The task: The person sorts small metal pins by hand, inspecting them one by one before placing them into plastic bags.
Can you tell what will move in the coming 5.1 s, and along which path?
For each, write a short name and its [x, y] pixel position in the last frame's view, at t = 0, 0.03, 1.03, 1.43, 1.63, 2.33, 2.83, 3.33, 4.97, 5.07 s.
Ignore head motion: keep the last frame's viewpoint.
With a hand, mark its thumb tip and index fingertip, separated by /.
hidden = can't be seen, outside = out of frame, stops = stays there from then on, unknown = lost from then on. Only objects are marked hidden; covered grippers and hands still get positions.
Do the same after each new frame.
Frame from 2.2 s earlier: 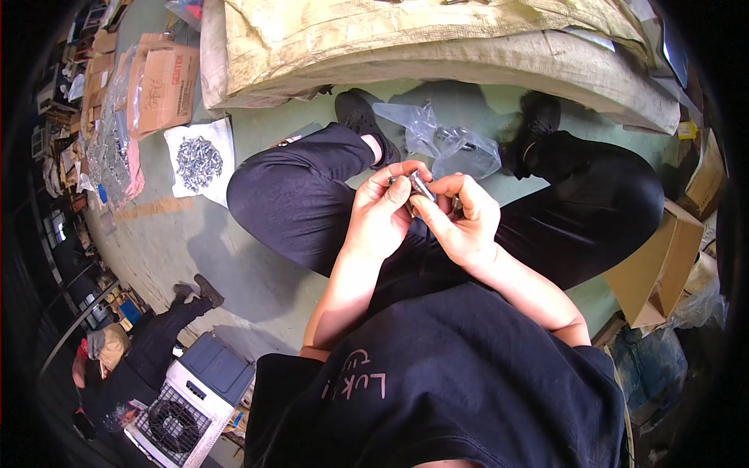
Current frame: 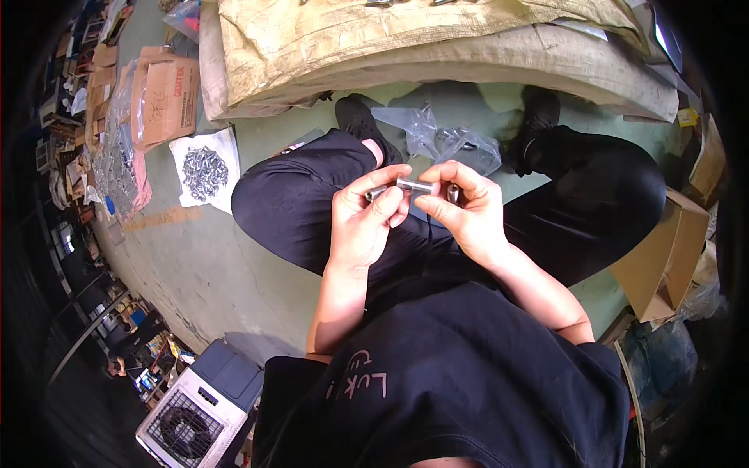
silver metal pin: [414, 186] [413, 186] [414, 185] [447, 180] [441, 179] hidden hidden hidden hidden hidden
silver metal pin: hidden hidden hidden [416, 191] [439, 203] [430, 181] [421, 183] [418, 184] [448, 140] [441, 137]
left hand: [399, 193]/[405, 168] [397, 191]/[405, 166] [408, 203]/[402, 172] [400, 191]/[410, 180] [429, 202]/[430, 187] [422, 194]/[415, 174] [416, 198]/[408, 171] [412, 198]/[404, 170] [378, 173]/[397, 172] [390, 156]/[400, 167]
right hand: [419, 201]/[422, 184] [419, 201]/[422, 183] [428, 194]/[421, 170] [462, 154]/[429, 138] [465, 155]/[427, 131] [447, 173]/[432, 131] [448, 178]/[433, 159] [432, 194]/[430, 173] [447, 144]/[444, 141] [443, 136]/[436, 134]

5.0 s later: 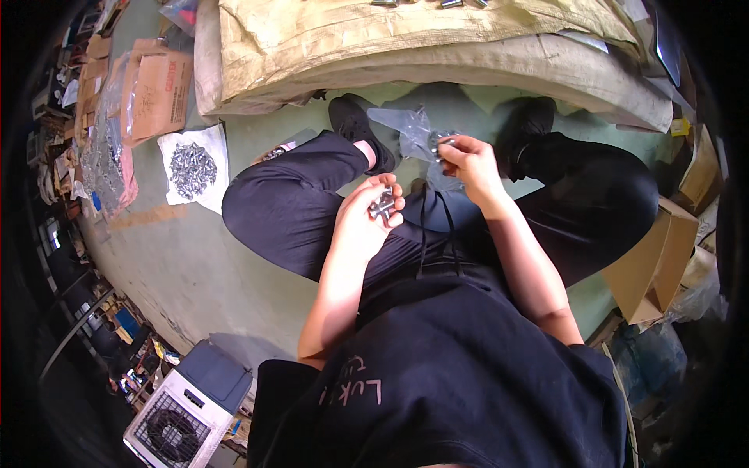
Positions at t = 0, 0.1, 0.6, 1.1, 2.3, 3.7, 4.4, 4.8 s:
silver metal pin: hidden hidden [413, 152] [402, 158] [428, 181] [417, 188] [456, 193] hidden
left hand: [374, 175]/[393, 174] [386, 158]/[395, 170] [429, 148]/[423, 163] [399, 161]/[419, 153] [412, 195]/[407, 171] [400, 195]/[399, 172] [390, 197]/[393, 158] [405, 197]/[396, 153]
right hand: [443, 147]/[440, 144] [439, 139]/[432, 137] [455, 165]/[457, 169] [455, 159]/[455, 155] [441, 186]/[430, 165] [423, 203]/[423, 176] [464, 183]/[453, 177] [421, 190]/[414, 182]

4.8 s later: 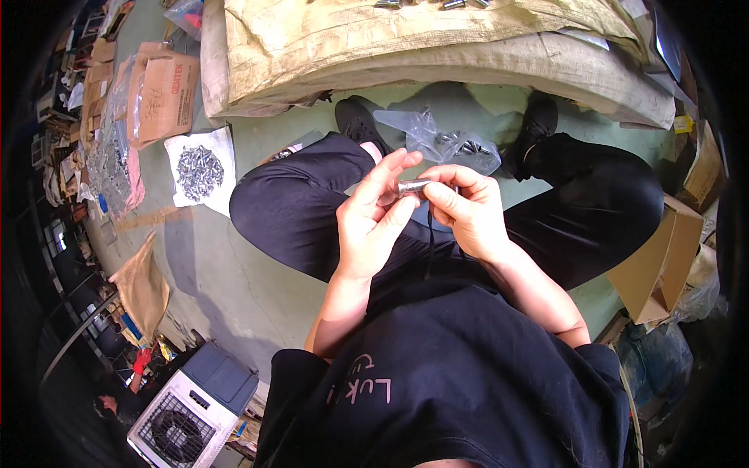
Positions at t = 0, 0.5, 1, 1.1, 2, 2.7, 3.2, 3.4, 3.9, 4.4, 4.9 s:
silver metal pin: [412, 187] [419, 184] [417, 182] [418, 181] [408, 187] [412, 192] [411, 196] [412, 202] [407, 200] [261, 226] hidden
left hand: [413, 195]/[404, 152] [404, 196]/[400, 165] [404, 193]/[404, 166] [407, 196]/[402, 166] [389, 195]/[399, 171] [389, 197]/[401, 171] [413, 211]/[406, 180] [420, 212]/[408, 188] [411, 209]/[397, 185] [250, 228]/[254, 226] [259, 221]/[263, 210]
right hand: [428, 188]/[421, 181] [434, 191]/[430, 173] [435, 184]/[431, 180] [437, 177]/[432, 185] [421, 195]/[424, 202] [413, 208]/[429, 200] [413, 205]/[425, 193] [409, 209]/[413, 192] [405, 212]/[404, 190] [448, 173]/[441, 169] [437, 177]/[431, 177]

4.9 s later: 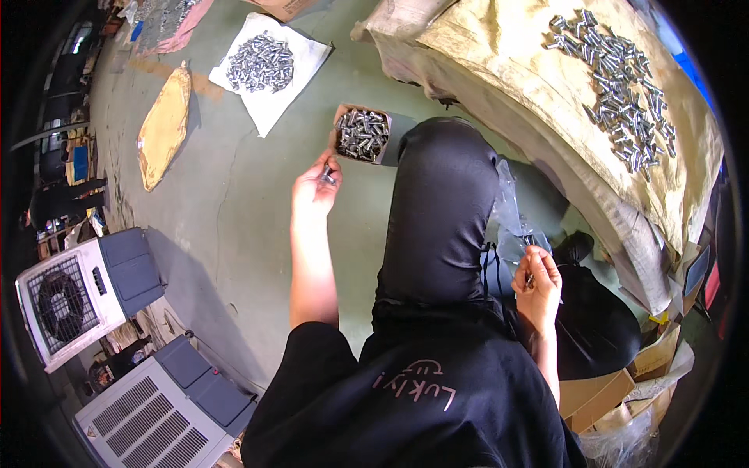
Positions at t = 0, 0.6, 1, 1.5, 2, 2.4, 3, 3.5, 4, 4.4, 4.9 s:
silver metal pin: [328, 177] [525, 268] [529, 266] [541, 262] [538, 265] [539, 267] [543, 268] [540, 289] [524, 296] [526, 300] [533, 302]
left hand: [319, 158]/[328, 151] [540, 236]/[543, 218] [539, 234]/[542, 232] [532, 265]/[537, 243] [530, 266]/[537, 241] [529, 264]/[538, 245] [531, 270]/[543, 242] [528, 239]/[545, 211] [530, 246]/[541, 205] [524, 258]/[532, 235] [529, 266]/[538, 238]
right hand: [537, 253]/[530, 249] [575, 264]/[543, 248] [543, 271]/[538, 263] [552, 274]/[551, 265] [537, 281]/[547, 272] [539, 283]/[549, 273] [540, 282]/[551, 269] [559, 274]/[551, 275] [527, 271]/[523, 266] [529, 272]/[529, 268] [544, 273]/[537, 266]

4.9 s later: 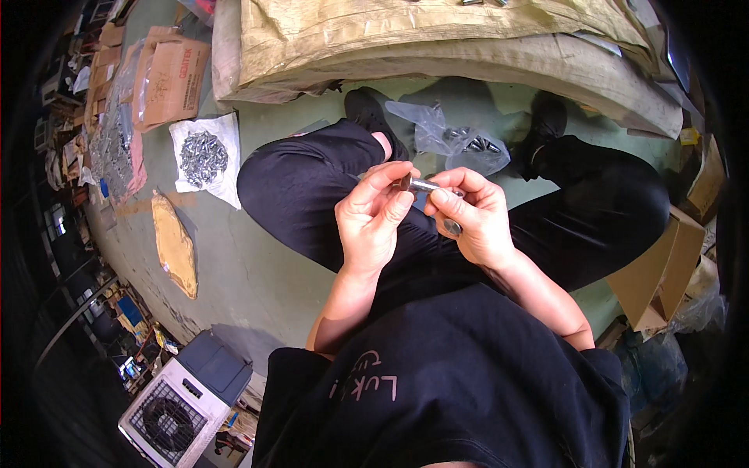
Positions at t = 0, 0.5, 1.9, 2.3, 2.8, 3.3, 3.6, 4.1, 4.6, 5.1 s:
silver metal pin: [452, 226] [447, 214] [447, 229] [434, 235] [449, 218] [443, 221] hidden hidden hidden hidden
silver metal pin: [423, 185] [406, 193] [405, 190] [393, 181] [422, 192] [427, 192] [436, 205] hidden hidden hidden
left hand: [409, 195]/[402, 161] [387, 187]/[400, 152] [413, 201]/[396, 159] [377, 176]/[382, 150] [424, 198]/[412, 165] [425, 197]/[415, 163] [437, 209]/[437, 172] [457, 159]/[447, 139] [459, 141]/[459, 124] outside
right hand: [440, 189]/[433, 185] [417, 218]/[422, 197] [430, 199]/[422, 193] [415, 204]/[404, 195] [436, 183]/[421, 184] [435, 184]/[423, 195] [450, 182]/[437, 183] [477, 152]/[475, 152] [480, 149]/[482, 139] [482, 161]/[479, 152]

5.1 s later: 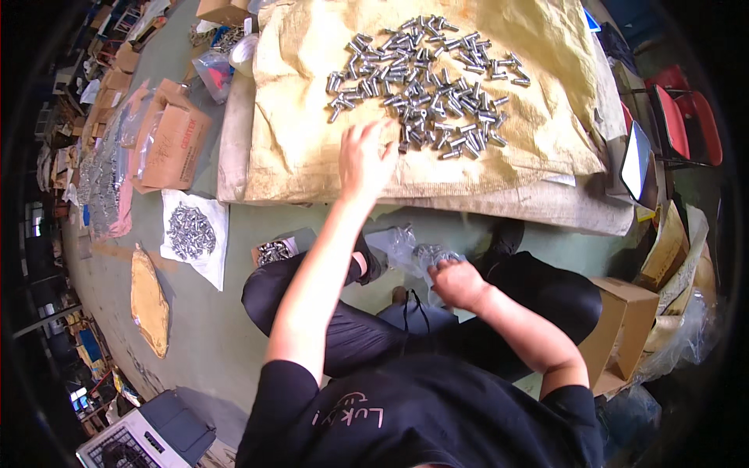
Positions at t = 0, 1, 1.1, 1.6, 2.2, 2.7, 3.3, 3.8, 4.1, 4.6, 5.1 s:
handful of silver metal pins: [341, 94] [351, 92] [351, 92] [348, 107] [348, 117] [321, 102] [400, 267] [398, 311] [397, 324] [388, 326] [392, 331]
silver metal pin: hidden hidden hidden hidden hidden [348, 113] [328, 134] stops
silver metal pin: hidden hidden hidden hidden hidden hidden [425, 254] [431, 303] [426, 318] [461, 304] [435, 316]
left hand: [393, 144]/[384, 124] [371, 104]/[362, 82] [371, 104]/[361, 83] [368, 116]/[354, 98] [360, 118]/[346, 104] [306, 85]/[332, 81] [409, 246]/[423, 254] [406, 311]/[414, 301] [410, 327]/[411, 307] [382, 295]/[411, 303] [378, 296]/[409, 310]
right hand: [443, 285]/[441, 277] [433, 299]/[424, 286] [433, 299]/[424, 287] [430, 298]/[422, 287] [429, 297]/[419, 284] [432, 298]/[424, 287] [418, 266]/[417, 242] [424, 311]/[420, 297] [417, 323]/[412, 311] [450, 311]/[443, 296] [410, 316]/[408, 306]

